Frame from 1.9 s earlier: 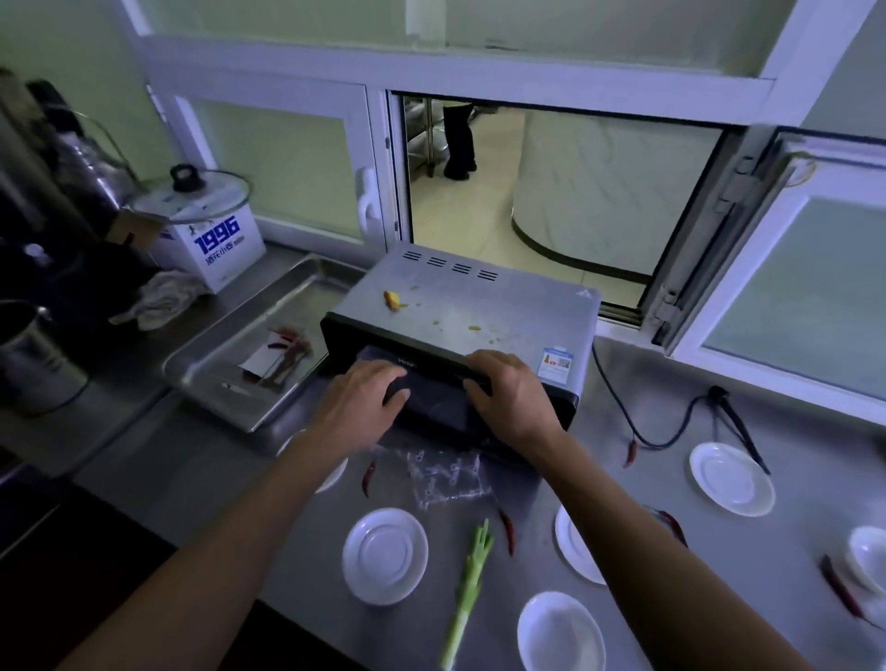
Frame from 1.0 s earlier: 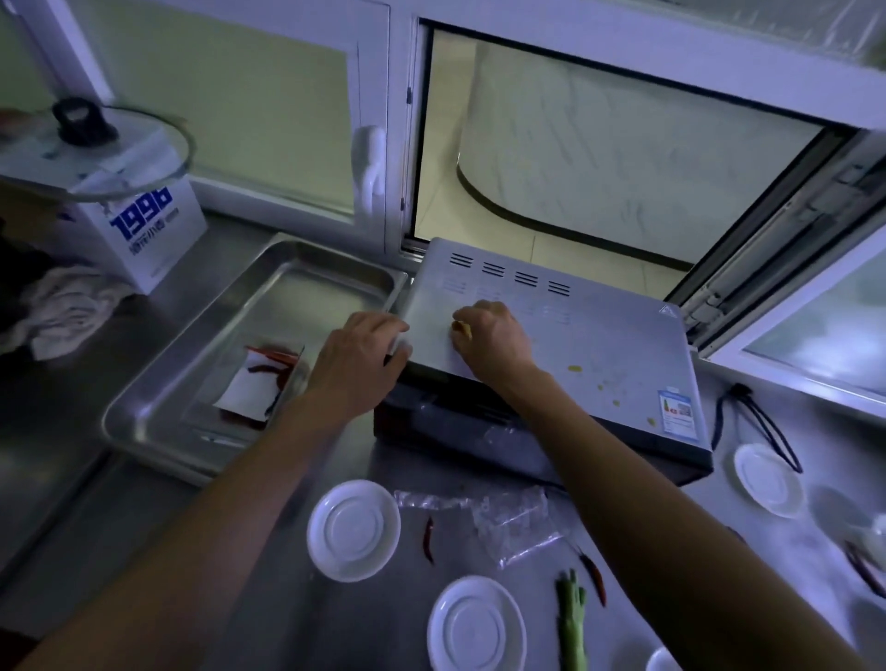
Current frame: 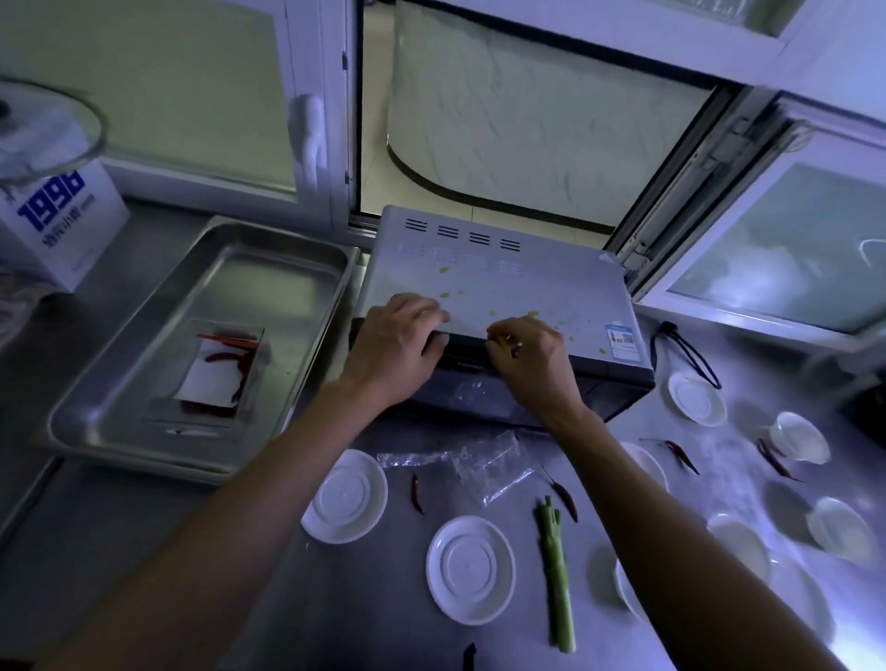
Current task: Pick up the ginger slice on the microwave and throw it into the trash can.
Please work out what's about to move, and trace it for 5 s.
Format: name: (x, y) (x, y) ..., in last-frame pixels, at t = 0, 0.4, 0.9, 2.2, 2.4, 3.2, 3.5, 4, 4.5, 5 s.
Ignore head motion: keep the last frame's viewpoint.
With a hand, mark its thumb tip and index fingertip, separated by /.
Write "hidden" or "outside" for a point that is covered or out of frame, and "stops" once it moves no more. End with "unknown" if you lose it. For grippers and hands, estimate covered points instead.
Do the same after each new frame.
yellow ginger slice: (509, 343) (576, 455) (593, 550) (554, 531) (569, 548) outside outside outside outside outside
clear plastic wrapper: (489, 466) (489, 466) (489, 466) (504, 470) (516, 470) outside outside outside outside outside
left hand: (439, 339)/(440, 320) (499, 454)/(502, 436) (495, 529)/(497, 504) (480, 462)/(494, 458) (496, 469)/(508, 468) outside outside outside outside outside
right hand: (495, 343)/(493, 332) (572, 457)/(567, 442) (601, 561)/(597, 560) (547, 522)/(546, 511) (562, 541)/(561, 525) outside outside outside outside outside

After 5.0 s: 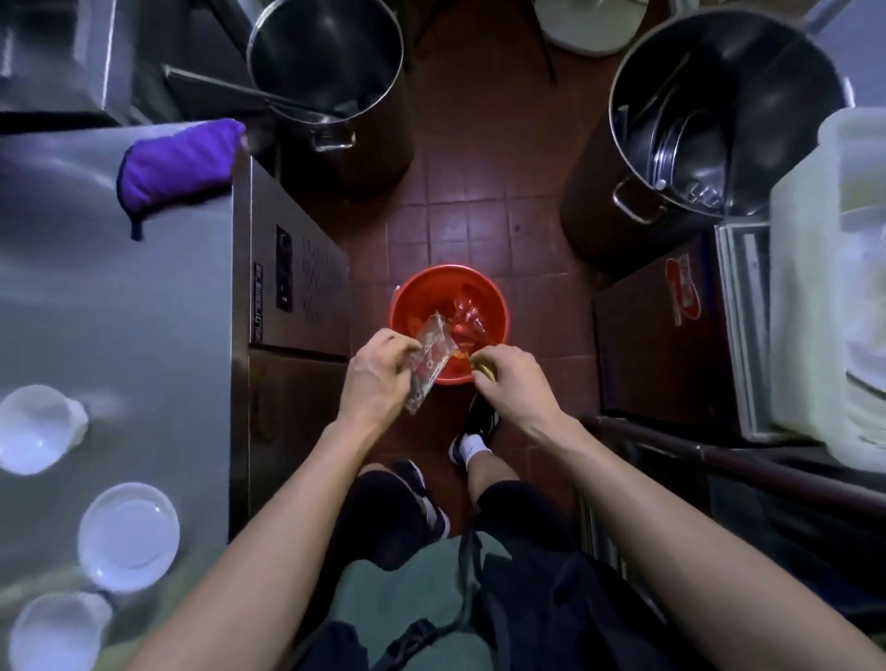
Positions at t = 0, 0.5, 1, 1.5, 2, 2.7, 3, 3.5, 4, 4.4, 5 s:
yellow ginger slice: (485, 371) (472, 344) (460, 335) (453, 330) hidden hidden hidden hidden hidden hidden hidden
clear plastic wrapper: (429, 358) (438, 335) (435, 342) (437, 342) (456, 306) (464, 305) (456, 314) (447, 335) stops
left hand: (405, 361)/(417, 348) (417, 317)/(426, 307) (422, 321)/(427, 316) (422, 321)/(427, 315) (433, 290)/(437, 283) (441, 293)/(441, 285) (436, 302)/(434, 294) (428, 329)/(432, 322) (427, 337)/(428, 330) (402, 325)/(400, 312) (304, 328)/(287, 310)
right hand: (477, 373)/(472, 365) (471, 347)/(467, 340) (461, 337)/(458, 333) (455, 332)/(452, 328) (467, 321)/(462, 318) (472, 324)/(468, 318) (469, 323)/(465, 317) (459, 333)/(455, 328) (457, 336)/(454, 329) (452, 321)/(455, 310) (386, 298)/(370, 265)

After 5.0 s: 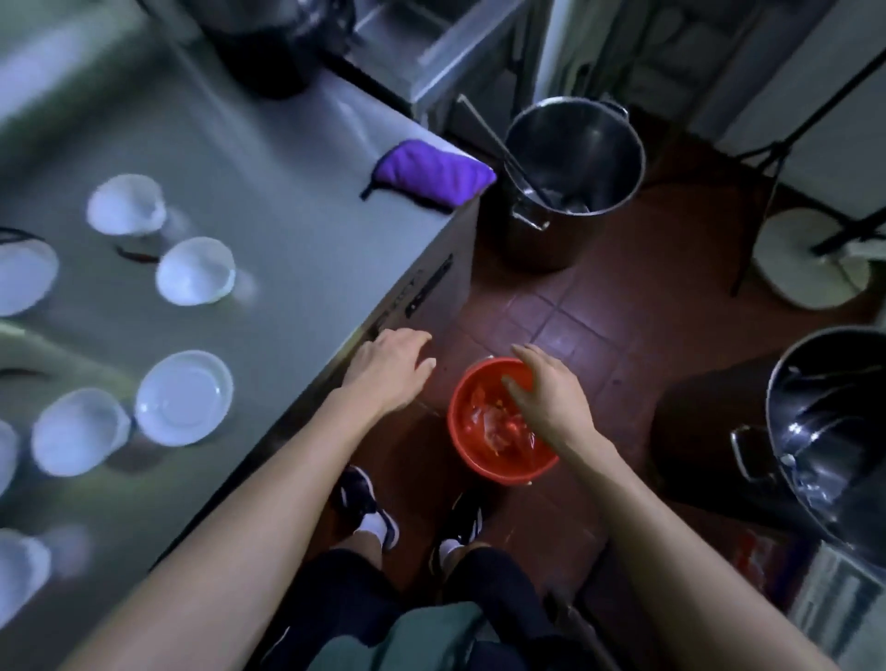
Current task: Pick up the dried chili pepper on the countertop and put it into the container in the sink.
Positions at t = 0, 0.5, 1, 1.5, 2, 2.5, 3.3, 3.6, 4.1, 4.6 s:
long-stemmed dried red chili: hidden (17, 374) (17, 374) (17, 374) (17, 374) (12, 373) (20, 346) (14, 344) outside outside
left hand: (432, 356)/(427, 331) (172, 444)/(173, 418) outside outside outside outside outside outside outside outside
right hand: (508, 383)/(514, 347) (266, 419)/(260, 383) (29, 494)/(21, 460) outside outside outside/(0, 369) outside/(1, 349) outside outside outside

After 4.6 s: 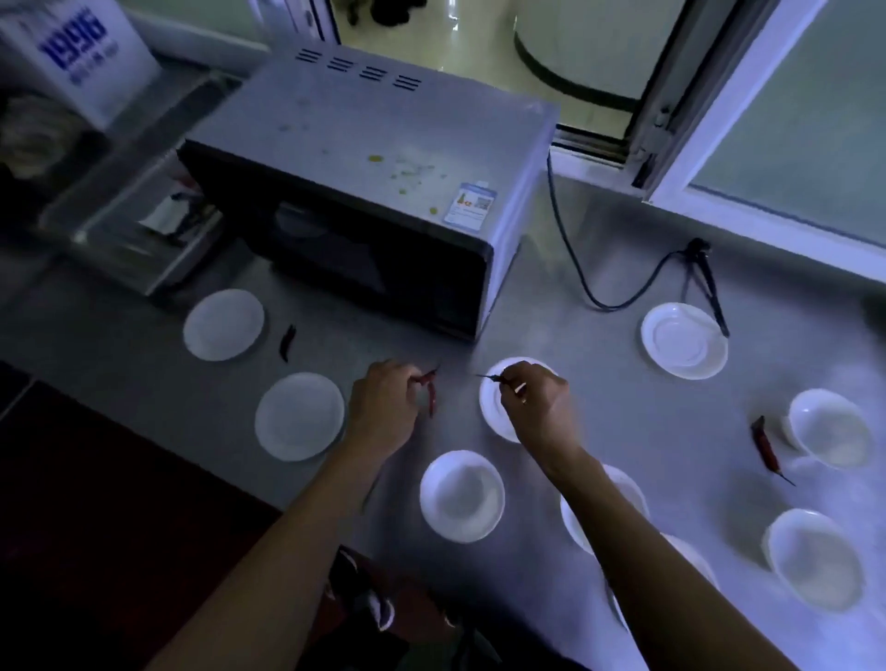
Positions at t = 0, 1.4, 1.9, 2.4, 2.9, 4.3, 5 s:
long-stemmed dried red chili: (507, 382) (149, 286) (162, 238) (174, 220) (156, 192) (162, 203) (201, 137)
small dried red chili: (422, 378) (53, 320) (82, 233) (139, 206) (140, 201) (151, 199) (192, 134)
clear plastic container of chilies: (177, 213) (177, 213) (177, 213) (177, 213) (177, 213) (181, 202) (218, 140)
left hand: (410, 385)/(418, 387) (39, 326)/(50, 322) (69, 239)/(84, 229) (130, 204)/(139, 201) (117, 191)/(128, 185) (118, 232)/(124, 219) (164, 155)/(176, 143)
right hand: (509, 389)/(498, 383) (141, 288)/(137, 284) (154, 239)/(150, 234) (163, 221)/(162, 215) (147, 190)/(152, 187) (134, 237)/(158, 202) (181, 163)/(207, 141)

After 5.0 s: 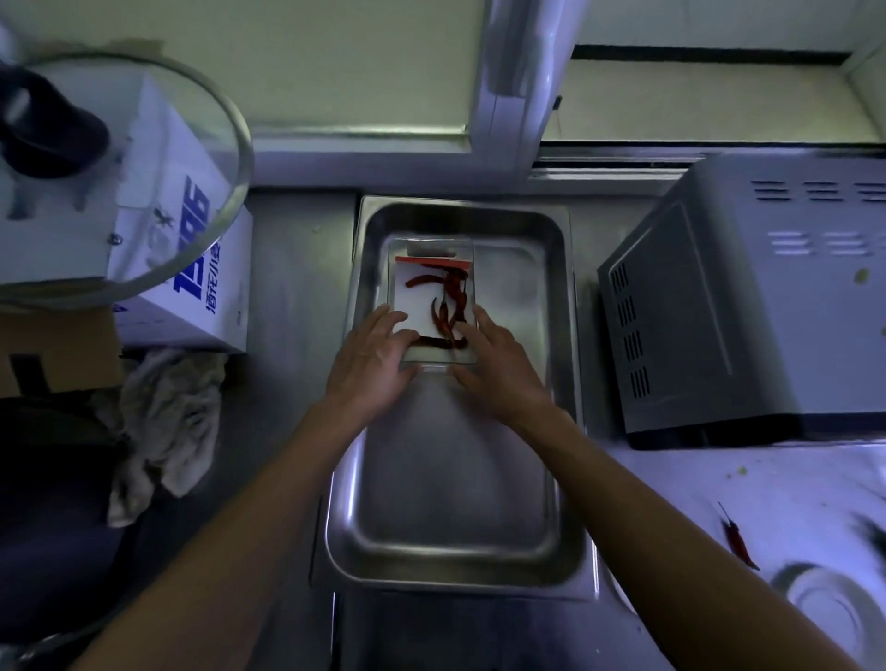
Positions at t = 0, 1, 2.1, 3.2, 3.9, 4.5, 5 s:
curved dried red chili: (738, 544) (738, 544) (738, 544) (743, 557) (866, 540) (885, 535) (844, 544)
dark dried red chili: outside outside outside outside outside (883, 501) (854, 512)
clear plastic container of chilies: (433, 300) (427, 278) stops
left hand: (417, 365)/(413, 337) (462, 472)/(458, 435) outside (753, 558)/(744, 559) outside/(881, 549) outside (863, 558)/(861, 554)
right hand: (451, 367)/(461, 318) (518, 500)/(518, 452) outside (878, 643)/(860, 605) outside outside outside

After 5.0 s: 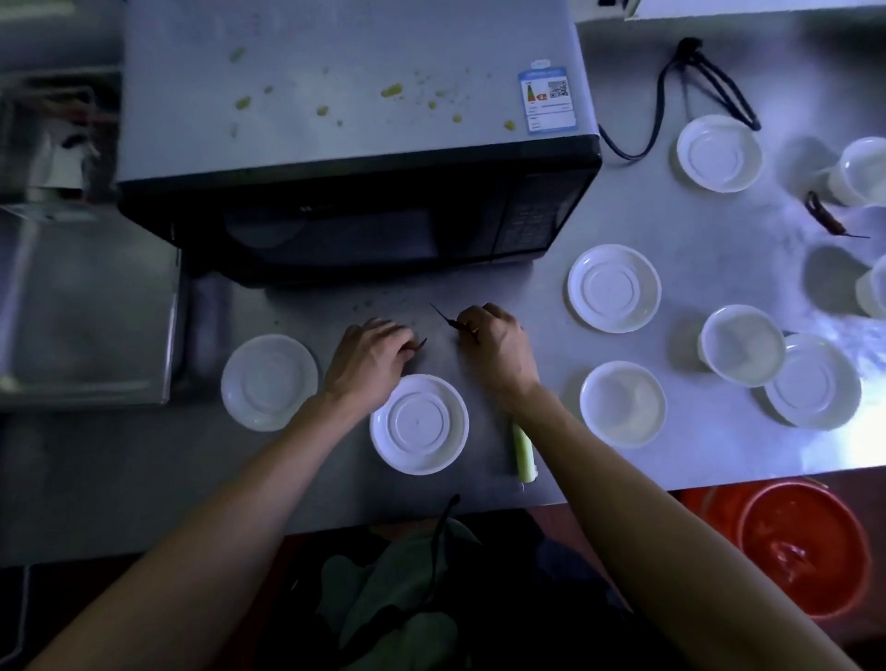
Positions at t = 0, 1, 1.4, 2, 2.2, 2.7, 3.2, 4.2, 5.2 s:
curved dried red chili: (414, 347) (103, 325) (38, 260) (46, 163) (63, 164) (48, 171) (43, 176) hidden hidden
dark dried red chili: (461, 327) (146, 319) (61, 249) (40, 161) (46, 153) outside outside outside hidden
left hand: (405, 351)/(406, 349) (67, 335)/(75, 328) outside/(5, 257) (8, 168)/(20, 156) (27, 165)/(42, 160) (5, 181)/(10, 171) outside/(8, 185) (97, 305)/(110, 275) (479, 588)/(499, 544)
right hand: (472, 330)/(464, 324) (157, 325)/(154, 322) (82, 254)/(78, 248) (67, 172)/(65, 168) (75, 165)/(74, 160) (37, 149)/(33, 143) (35, 148)/(37, 150) (129, 299)/(137, 285) (561, 626)/(566, 588)

